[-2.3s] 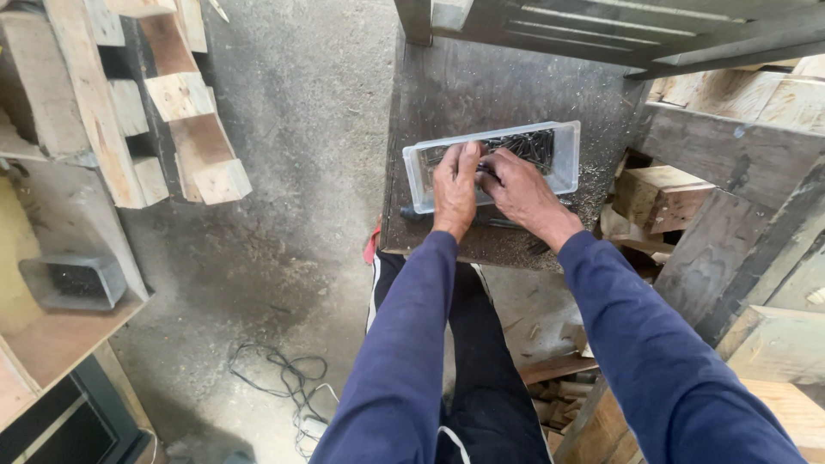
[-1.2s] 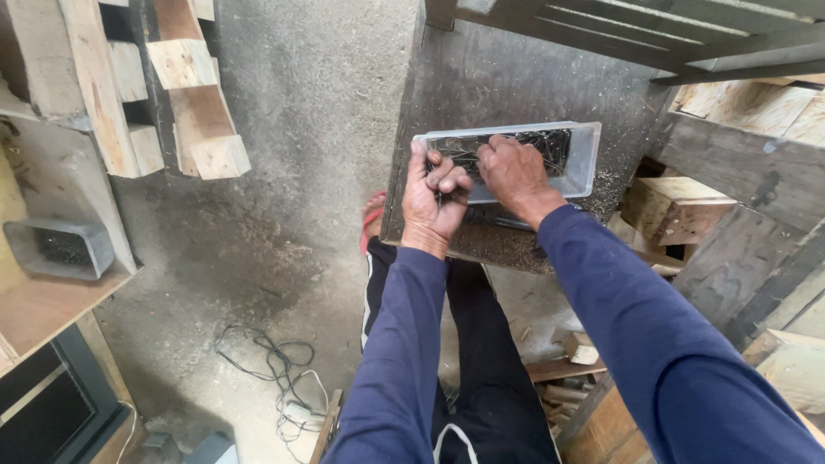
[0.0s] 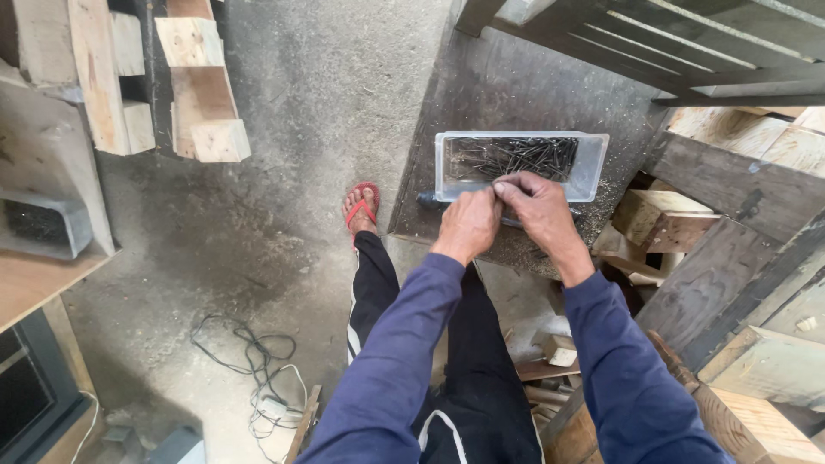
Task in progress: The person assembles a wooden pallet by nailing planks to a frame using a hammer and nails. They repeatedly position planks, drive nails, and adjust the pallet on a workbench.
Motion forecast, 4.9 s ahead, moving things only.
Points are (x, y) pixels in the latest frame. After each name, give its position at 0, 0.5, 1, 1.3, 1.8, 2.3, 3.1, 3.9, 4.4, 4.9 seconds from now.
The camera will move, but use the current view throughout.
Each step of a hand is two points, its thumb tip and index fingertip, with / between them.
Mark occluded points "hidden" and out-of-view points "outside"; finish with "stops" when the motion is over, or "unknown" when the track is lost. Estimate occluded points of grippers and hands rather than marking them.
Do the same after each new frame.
claw hammer with black handle: (504, 219) (504, 219) (504, 219) (504, 219) (504, 219) (504, 219) (504, 219) (494, 245) outside outside
handful of nails: (491, 192) (459, 240) (476, 221) (462, 217) (451, 236) (442, 235) (488, 235) (527, 397) outside outside
left hand: (497, 198)/(491, 201) (452, 204)/(475, 211) (447, 176)/(468, 178) (439, 184)/(464, 192) (434, 199)/(450, 217) (423, 199)/(444, 212) (484, 220)/(488, 215) (402, 278)/(403, 279) outside outside
right hand: (498, 187)/(494, 185) (468, 163)/(470, 158) (467, 175)/(476, 179) (500, 188)/(504, 189) (501, 180)/(503, 177) (475, 179)/(482, 180) (520, 217)/(515, 219) (499, 232)/(485, 232) outside outside

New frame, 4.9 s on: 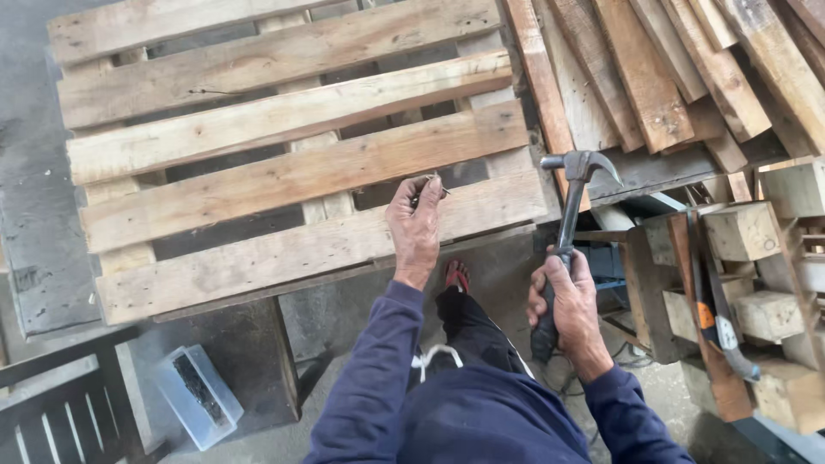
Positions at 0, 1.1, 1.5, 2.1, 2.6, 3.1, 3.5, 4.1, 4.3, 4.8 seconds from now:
claw hammer with black handle: (565, 240) (532, 142) (556, 97) (569, 64) (541, 82) (559, 72) (552, 93) (539, 110) (575, 57) (559, 126)
handful of nails: (416, 197) (485, 55) (482, 52) (488, 58) (462, 49) (440, 31) (442, 35) (444, 30) (437, 28) (475, 104)
left hand: (435, 185)/(439, 184) (503, 47)/(494, 49) (500, 44)/(493, 47) (505, 55)/(503, 50) (474, 36)/(474, 27) (446, 17)/(447, 20) (450, 27)/(447, 27) (451, 15)/(452, 19) (445, 16)/(443, 18) (468, 71)/(471, 74)
right hand: (549, 268)/(548, 256) (520, 157)/(527, 154) (538, 129)/(546, 124) (548, 100)/(547, 102) (544, 102)/(543, 118) (559, 91)/(553, 110) (547, 103)/(546, 121) (540, 120)/(539, 144) (563, 90)/(558, 112) (556, 147)/(553, 169)

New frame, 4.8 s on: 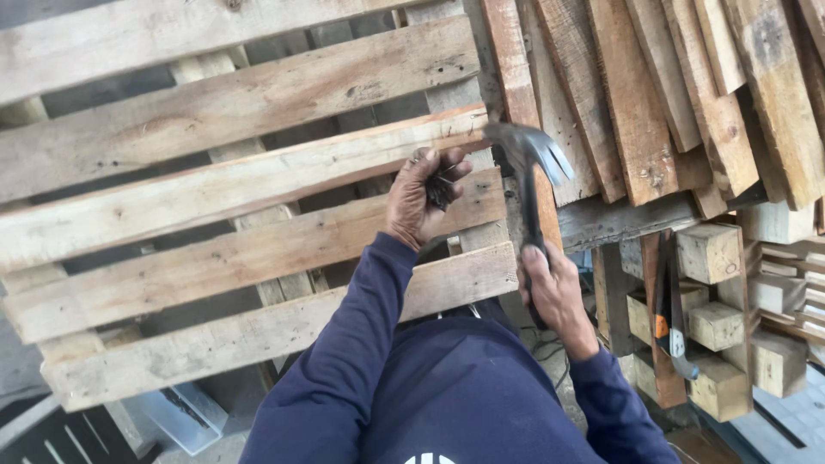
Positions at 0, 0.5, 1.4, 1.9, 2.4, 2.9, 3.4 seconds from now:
claw hammer with black handle: (531, 219) (525, 258) (532, 266) (542, 251) (530, 266) stops
handful of nails: (438, 191) (439, 210) (470, 175) (469, 180) hidden hidden hidden
left hand: (431, 151)/(434, 153) (436, 177)/(440, 182) (493, 175)/(489, 165) (491, 179)/(491, 169) (471, 229)/(447, 169) (480, 236)/(444, 164) (480, 236)/(445, 166)
right hand: (526, 247)/(521, 262) (526, 281)/(525, 298) (532, 290)/(529, 307) (539, 281)/(532, 291) (528, 290)/(522, 305) (534, 290)/(528, 306) (530, 294)/(529, 307)

